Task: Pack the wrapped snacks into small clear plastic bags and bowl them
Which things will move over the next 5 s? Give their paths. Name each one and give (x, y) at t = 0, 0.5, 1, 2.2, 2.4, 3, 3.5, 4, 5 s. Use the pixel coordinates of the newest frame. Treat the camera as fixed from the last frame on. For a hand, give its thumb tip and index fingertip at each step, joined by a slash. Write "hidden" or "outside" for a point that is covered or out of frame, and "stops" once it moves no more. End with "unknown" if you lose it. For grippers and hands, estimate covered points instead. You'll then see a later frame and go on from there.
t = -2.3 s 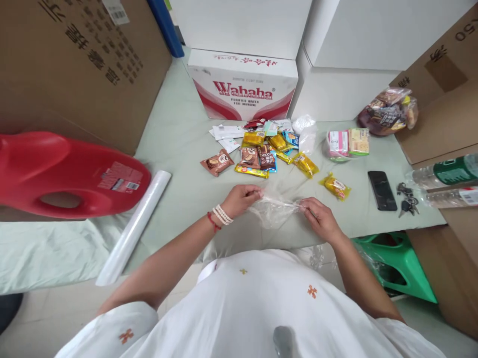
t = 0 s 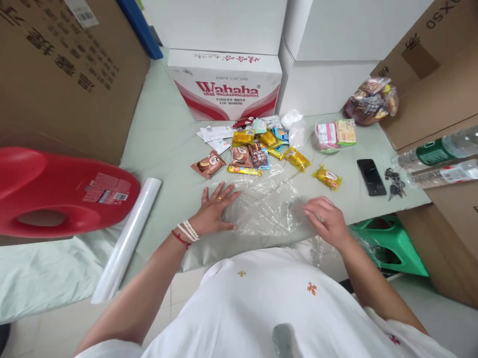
clear plastic bag: (265, 207) (260, 206) (257, 207) (247, 204) (247, 199) (245, 197) (251, 204) (250, 207) (241, 198)
yellow wrapped cake: (328, 178) (328, 178) (322, 174) (249, 206) (249, 206) (249, 206) (245, 205) (244, 208) (240, 198)
left hand: (235, 226)/(240, 193) (214, 198)/(223, 191) (231, 221)/(238, 204) (218, 235)/(224, 230) (216, 210)/(219, 215) (214, 213)/(229, 202) (223, 213)/(237, 207) (225, 209)/(228, 208) (243, 224)/(253, 210)
right hand: (300, 217)/(292, 214) (243, 249)/(239, 251) (309, 189)/(309, 176) (284, 225)/(278, 224) (278, 198)/(276, 201) (252, 175)/(248, 163) (258, 216)/(246, 218) (259, 218)/(245, 223) (246, 197)/(245, 201)

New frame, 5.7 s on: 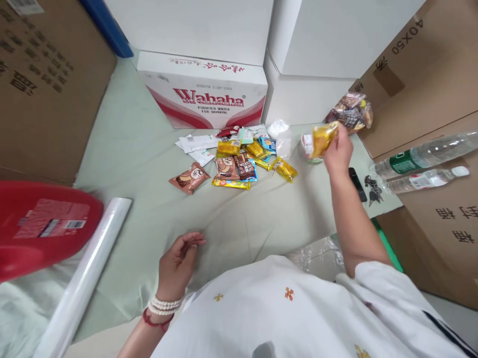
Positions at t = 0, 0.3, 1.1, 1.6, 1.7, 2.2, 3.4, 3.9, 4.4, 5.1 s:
clear plastic bag: (323, 139) (310, 139) stops
yellow wrapped cake: (323, 138) (310, 138) stops
clear plastic bag: (284, 146) (284, 146) (273, 177) (265, 206) (269, 209) (236, 198) (253, 219) (246, 224) (229, 234) (247, 224)
left hand: (198, 242)/(200, 236) (201, 248)/(203, 241) (225, 230)/(228, 227) (247, 203)/(244, 208) (248, 206)/(245, 210) (222, 211)/(218, 220) (242, 210)/(241, 212) (233, 224)/(234, 225) (181, 245)/(180, 246) (202, 205)/(199, 209)
right hand: (328, 137)/(327, 125) (313, 126)/(312, 128) (277, 180)/(279, 177) (286, 205)/(288, 205) (291, 200)/(291, 204) (257, 213)/(258, 213) (288, 233)/(284, 230) (259, 205)/(261, 209) (266, 204)/(268, 210) (287, 208)/(288, 213)

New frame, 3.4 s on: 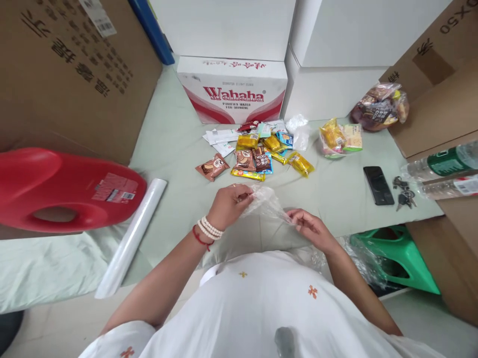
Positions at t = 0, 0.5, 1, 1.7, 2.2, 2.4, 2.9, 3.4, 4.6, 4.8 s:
clear plastic bag: (265, 206) (258, 210) (242, 218) (260, 212) (266, 212) (268, 211) (256, 215) (255, 198) (251, 207) (249, 211)
yellow wrapped cake: (300, 163) (300, 163) (300, 163) (300, 163) (300, 164) (301, 167) (259, 207) stops
left hand: (255, 196)/(255, 199) (246, 207)/(247, 209) (201, 222)/(201, 223) (221, 190)/(218, 194) (249, 218)/(250, 202) (248, 219)/(248, 201) (230, 256)/(240, 239) (223, 202)/(222, 205) (246, 221)/(257, 219) (212, 205)/(219, 201)
right hand: (298, 223)/(295, 220) (272, 193)/(273, 199) (279, 195)/(280, 201) (300, 201)/(301, 207) (307, 170)/(308, 158) (302, 179)/(301, 163) (287, 241)/(279, 225) (285, 192)/(284, 197) (272, 215)/(257, 215) (272, 219)/(256, 217)

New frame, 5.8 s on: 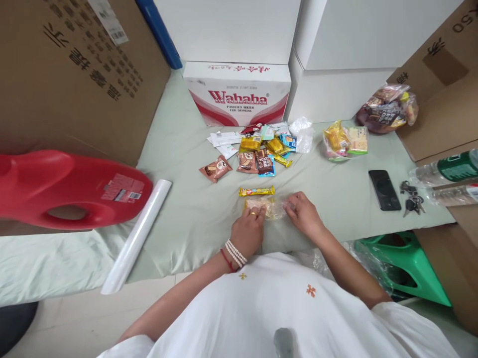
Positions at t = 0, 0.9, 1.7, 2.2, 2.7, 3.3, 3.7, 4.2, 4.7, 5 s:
clear plastic bag: (267, 208) (335, 144) (349, 131) stops
yellow wrapped cake: (260, 207) (335, 144) (349, 131) stops
clear plastic bag: (304, 141) (304, 141) (303, 142) (301, 155) (278, 200) (275, 200) (267, 207) (258, 197) (265, 201) (259, 197)
left hand: (259, 222)/(264, 208) (222, 225)/(229, 222) (214, 226)/(222, 223) (217, 227)/(224, 225) (274, 205)/(273, 208) (263, 208)/(260, 211) (265, 212)/(264, 214) (246, 199)/(248, 209) (232, 200)/(231, 207) (219, 194)/(214, 199)
right hand: (283, 206)/(281, 206) (347, 146)/(345, 134) (317, 139)/(315, 137) (301, 164)/(303, 167) (282, 209)/(285, 212) (290, 192)/(290, 193) (269, 206)/(269, 204) (265, 204)/(267, 205) (294, 203)/(296, 205) (298, 198)/(299, 201)

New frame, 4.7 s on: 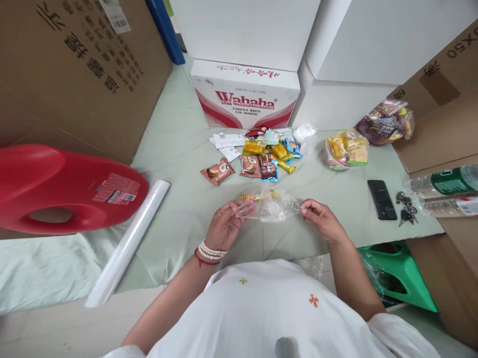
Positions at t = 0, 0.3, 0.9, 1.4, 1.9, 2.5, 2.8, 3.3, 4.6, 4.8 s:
clear plastic bag: (270, 208) (264, 204) (284, 209) (262, 212) (260, 214) (272, 221) (271, 225) (269, 228) (268, 223) (269, 223)
dark brown snack packet: (267, 166) (267, 166) (267, 166) (267, 166) (267, 166) (267, 166) (267, 166) (291, 177) (254, 136) (254, 136)
left hand: (239, 206)/(236, 213) (224, 199)/(218, 204) (264, 216)/(258, 216) (250, 200)/(247, 209) (224, 217)/(215, 217) (251, 241)/(243, 213) (249, 240)/(245, 215) (245, 236)/(244, 216) stops
right hand: (301, 211)/(301, 212) (305, 207)/(304, 209) (307, 183)/(309, 184) (268, 203)/(270, 210) (295, 210)/(296, 217) (312, 226)/(319, 234) (282, 171)/(285, 175) (291, 177)/(293, 178) (258, 133)/(259, 134) (259, 139)/(259, 134)

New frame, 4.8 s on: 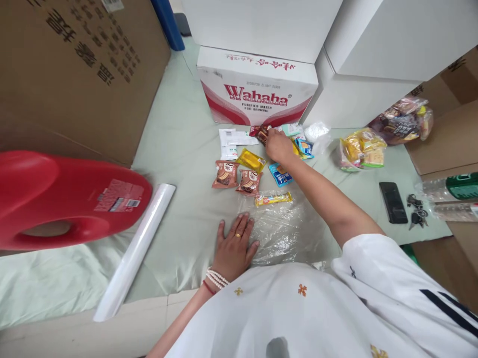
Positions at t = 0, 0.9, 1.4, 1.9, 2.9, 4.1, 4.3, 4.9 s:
clear plastic bag: (282, 229) (282, 228) (280, 231) (282, 231) (274, 237) (273, 226) (274, 224) (271, 228)
dark brown snack packet: (264, 134) (264, 157) (264, 159) (285, 161) (272, 236) (287, 235) stops
left hand: (254, 240)/(254, 221) (254, 239)/(254, 220) (255, 240)/(253, 220) (257, 241)/(253, 219) (249, 246)/(247, 223) (268, 244)/(282, 233) (271, 236)/(284, 227) (272, 236)/(282, 227)
right hand: (269, 138)/(267, 132) (265, 159)/(271, 156) (266, 166)/(269, 155) (285, 175)/(287, 156) (278, 238)/(268, 222) (294, 216)/(296, 217) (284, 204)/(281, 198) (282, 220)/(277, 220)

